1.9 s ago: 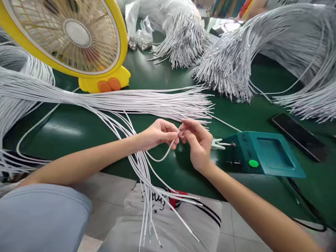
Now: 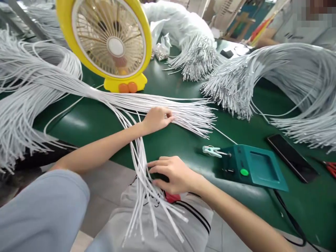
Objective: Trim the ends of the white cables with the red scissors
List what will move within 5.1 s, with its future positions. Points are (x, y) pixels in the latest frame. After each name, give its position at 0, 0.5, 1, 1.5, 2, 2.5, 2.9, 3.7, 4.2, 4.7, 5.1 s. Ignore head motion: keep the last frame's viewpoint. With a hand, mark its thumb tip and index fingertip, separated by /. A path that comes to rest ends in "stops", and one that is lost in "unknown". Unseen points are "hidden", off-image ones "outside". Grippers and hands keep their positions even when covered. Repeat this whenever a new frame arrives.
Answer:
white cable: hidden hidden (163, 140) (162, 149) (161, 153) (162, 153) (162, 152) hidden hidden hidden hidden
left hand: (175, 118)/(171, 122) (165, 117)/(167, 119) (188, 169)/(188, 176) (187, 139)/(185, 142) (187, 141)/(185, 144) (186, 140)/(185, 145) (188, 146)/(182, 142) (183, 156)/(174, 160) (167, 113)/(167, 113) (166, 115)/(167, 116) (169, 120)/(166, 122)
right hand: (154, 180)/(148, 175) (157, 177)/(150, 178) (161, 165)/(159, 164) (193, 131)/(190, 128) (187, 133)/(185, 135) (187, 134)/(185, 135) (186, 134)/(185, 136) (170, 146)/(167, 150) (165, 153)/(160, 155) stops

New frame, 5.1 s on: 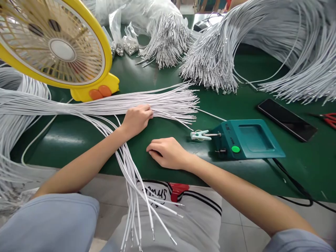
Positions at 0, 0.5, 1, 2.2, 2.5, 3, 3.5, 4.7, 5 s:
white cable: hidden hidden (158, 121) (149, 139) (148, 140) (148, 141) (148, 141) hidden hidden
white cable: hidden hidden hidden hidden hidden hidden hidden (154, 120) (168, 131)
left hand: (151, 114)/(151, 117) (152, 116)/(150, 119) (153, 120)/(152, 121) (165, 129)/(163, 132) (165, 128)/(163, 134) (166, 130)/(163, 135) (166, 133)/(163, 136) (147, 111)/(149, 113) (162, 128)/(162, 128)
right hand: (151, 151)/(149, 154) (152, 151)/(149, 154) (152, 151)/(150, 154) (165, 125)/(162, 124) (165, 125)/(163, 125) (164, 126)/(162, 127) (163, 125)/(164, 128) (151, 151)/(151, 152) (151, 148)/(152, 150)

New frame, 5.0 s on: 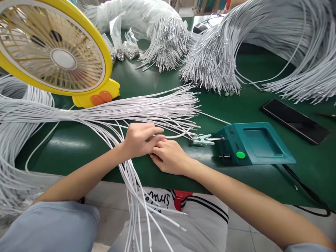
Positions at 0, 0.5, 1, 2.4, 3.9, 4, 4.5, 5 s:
white cable: (168, 137) (155, 150) (141, 165) (144, 176) (157, 185) stops
white cable: hidden hidden hidden hidden (164, 148) (156, 144) (153, 147) (152, 150)
left hand: (162, 135)/(162, 134) (173, 164)/(171, 171) (164, 132)/(167, 132) (170, 153)/(172, 155) (169, 148)/(170, 152) (165, 135)/(164, 143) (168, 135)/(165, 143) (170, 140)/(166, 144)
right hand: (152, 155)/(153, 156) (154, 146)/(156, 151) (167, 126)/(163, 124) (168, 125)/(165, 128) (154, 143)/(152, 150) (163, 132)/(158, 132) (166, 130)/(167, 134) (165, 131)/(165, 137)

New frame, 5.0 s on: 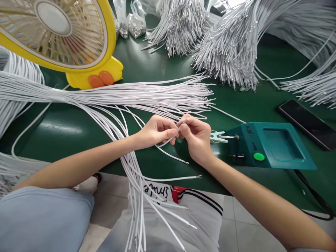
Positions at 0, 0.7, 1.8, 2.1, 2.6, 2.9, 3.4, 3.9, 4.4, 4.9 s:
white cable: hidden hidden (175, 126) (180, 127) (180, 133) (180, 129) (180, 129) (182, 133) (180, 140) (180, 140)
white cable: hidden hidden hidden hidden hidden hidden hidden hidden (176, 121) (178, 130)
left hand: (186, 135)/(178, 139) (184, 138)/(180, 138) (166, 118)/(167, 122) (174, 125)/(175, 127) (175, 130)/(172, 131) (175, 128)/(173, 131) (174, 127)/(172, 132) (176, 133)/(174, 136) (169, 121)/(171, 120) (170, 124)/(171, 125)
right hand: (180, 125)/(178, 131) (180, 125)/(177, 130) (158, 163)/(154, 166) (159, 162)/(154, 165) (159, 164)/(155, 167) (159, 164)/(154, 166) (159, 164)/(153, 166) (159, 165)/(154, 167) (159, 167)/(157, 169) (159, 167)/(156, 169)

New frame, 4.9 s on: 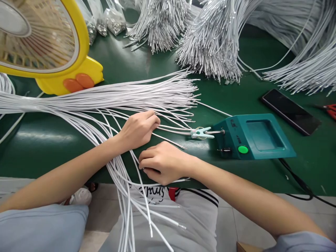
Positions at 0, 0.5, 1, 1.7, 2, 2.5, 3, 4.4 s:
white cable: (165, 129) (167, 152) (155, 133) (159, 137) (159, 135) (156, 132) hidden (162, 141)
left hand: (156, 124)/(157, 125) (164, 150)/(165, 153) (160, 129)/(158, 142) (168, 145)/(160, 147) (166, 143)/(156, 147) (160, 131)/(160, 142) (162, 147)/(159, 151) (166, 146)/(172, 142)
right hand: (147, 170)/(145, 172) (147, 167)/(148, 167) (147, 158)/(145, 162) (148, 158)/(147, 161) (148, 158)/(147, 161) (146, 163)/(144, 166) (152, 160)/(146, 164) (147, 146)/(147, 149)

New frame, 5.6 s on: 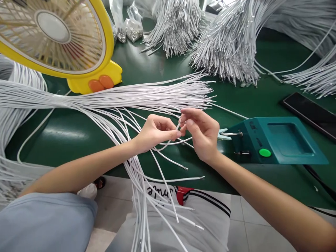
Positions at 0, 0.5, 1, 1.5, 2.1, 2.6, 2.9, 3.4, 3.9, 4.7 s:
left hand: (186, 138)/(177, 137) (185, 137)/(177, 137) (184, 134)/(178, 137) (182, 131)/(177, 137) (184, 138)/(177, 137) (186, 139)/(177, 138) (186, 139)/(177, 138) (186, 140)/(180, 143) (185, 137)/(179, 138) (179, 127)/(179, 131)
right hand: (187, 120)/(181, 111) (183, 119)/(181, 117) (186, 118)/(184, 119) (184, 118)/(182, 111) (185, 120)/(184, 122) (185, 122)/(183, 119) (187, 122)/(185, 125) (188, 121)/(187, 124) (189, 122)/(186, 119) (198, 115)/(196, 119)

